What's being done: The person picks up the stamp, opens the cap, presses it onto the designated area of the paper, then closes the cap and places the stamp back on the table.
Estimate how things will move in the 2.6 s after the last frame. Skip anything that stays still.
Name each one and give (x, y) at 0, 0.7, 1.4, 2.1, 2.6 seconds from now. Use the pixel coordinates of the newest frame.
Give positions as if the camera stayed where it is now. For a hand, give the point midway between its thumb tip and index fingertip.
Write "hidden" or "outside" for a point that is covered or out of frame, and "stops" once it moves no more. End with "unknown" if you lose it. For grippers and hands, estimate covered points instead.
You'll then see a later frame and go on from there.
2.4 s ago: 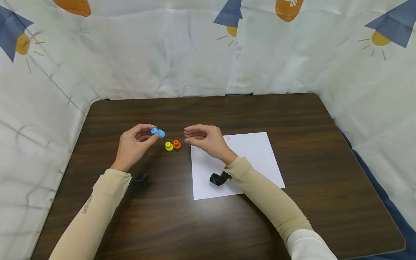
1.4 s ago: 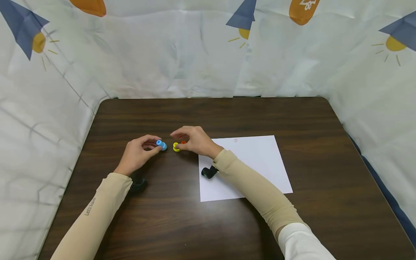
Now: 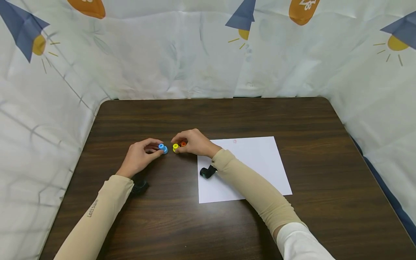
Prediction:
yellow stamp: (176, 147) (176, 146) (179, 142) (201, 136) (215, 136)
yellow stamp cap: (176, 150) (177, 150) (179, 146) (199, 140) (214, 139)
left hand: (155, 148) (154, 147) (156, 143) (170, 141) (183, 143)
right hand: (165, 147) (165, 146) (169, 141) (192, 135) (208, 134)

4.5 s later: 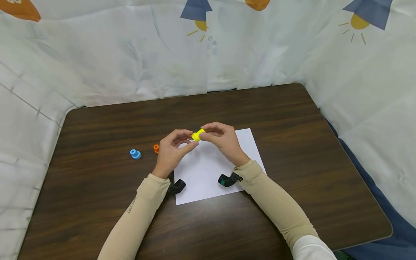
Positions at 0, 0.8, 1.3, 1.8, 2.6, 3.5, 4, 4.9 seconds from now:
yellow stamp: (200, 134) (199, 135) (200, 133) (203, 131) (208, 126) (213, 131) (215, 133) (213, 139)
yellow stamp cap: (196, 137) (194, 138) (193, 138) (191, 137) (191, 136) (181, 138) stops
left hand: (188, 139) (187, 140) (186, 140) (184, 139) (184, 139) (175, 140) stops
right hand: (194, 133) (193, 133) (194, 131) (197, 129) (203, 124) (208, 131) (209, 133) (207, 138)

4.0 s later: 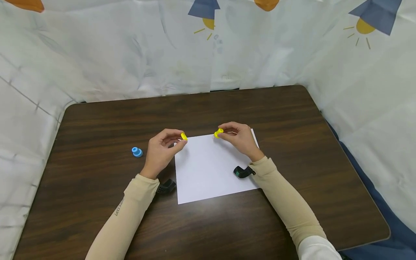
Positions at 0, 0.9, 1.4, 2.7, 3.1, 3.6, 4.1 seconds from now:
yellow stamp: (218, 133) (217, 138) stops
right hand: (212, 133) (210, 138) (210, 139) stops

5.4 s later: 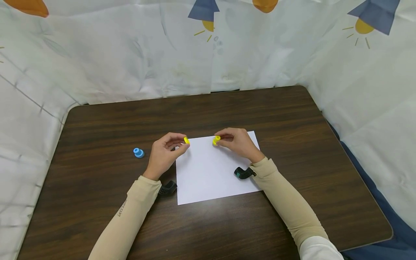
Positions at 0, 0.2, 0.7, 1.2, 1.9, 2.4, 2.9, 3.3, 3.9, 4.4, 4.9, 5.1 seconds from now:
yellow stamp: (216, 140) (217, 139) (216, 138) (211, 139) (205, 145) (205, 145) (205, 145) (204, 145) stops
yellow stamp cap: hidden hidden (188, 142) (194, 145) (200, 148) (201, 148) (201, 149) (200, 149) (200, 150) stops
right hand: (210, 141) (210, 140) (209, 139) (206, 139) (199, 145) (199, 145) (199, 145) (199, 145) (198, 145) (198, 145) (197, 148) (196, 148)

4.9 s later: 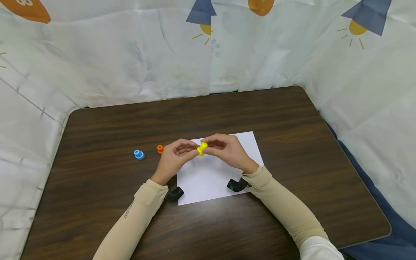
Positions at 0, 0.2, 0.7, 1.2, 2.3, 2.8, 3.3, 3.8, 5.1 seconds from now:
yellow stamp: (203, 147) (202, 148) (201, 151) (190, 145) (150, 145) (152, 150) stops
yellow stamp cap: (200, 152) (200, 153) (203, 156) (193, 148) (153, 147) (155, 152) stops
left hand: (191, 150) (191, 151) (194, 153) (182, 147) (142, 148) (143, 152) (143, 155) (142, 153) (145, 148)
right hand: (196, 148) (196, 149) (196, 149) (206, 141) (243, 148) (244, 153) (244, 158) stops

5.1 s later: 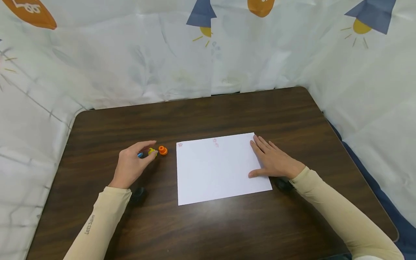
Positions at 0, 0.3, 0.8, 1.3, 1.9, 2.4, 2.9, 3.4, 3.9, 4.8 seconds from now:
orange stamp: (163, 150) (163, 150) (163, 150) (164, 151) (166, 151) (173, 147) (182, 140) (186, 135) stops
left hand: (147, 149) (151, 150) (153, 151) (155, 152) (159, 151) (162, 147) (170, 138) (173, 131) (170, 132) (173, 134)

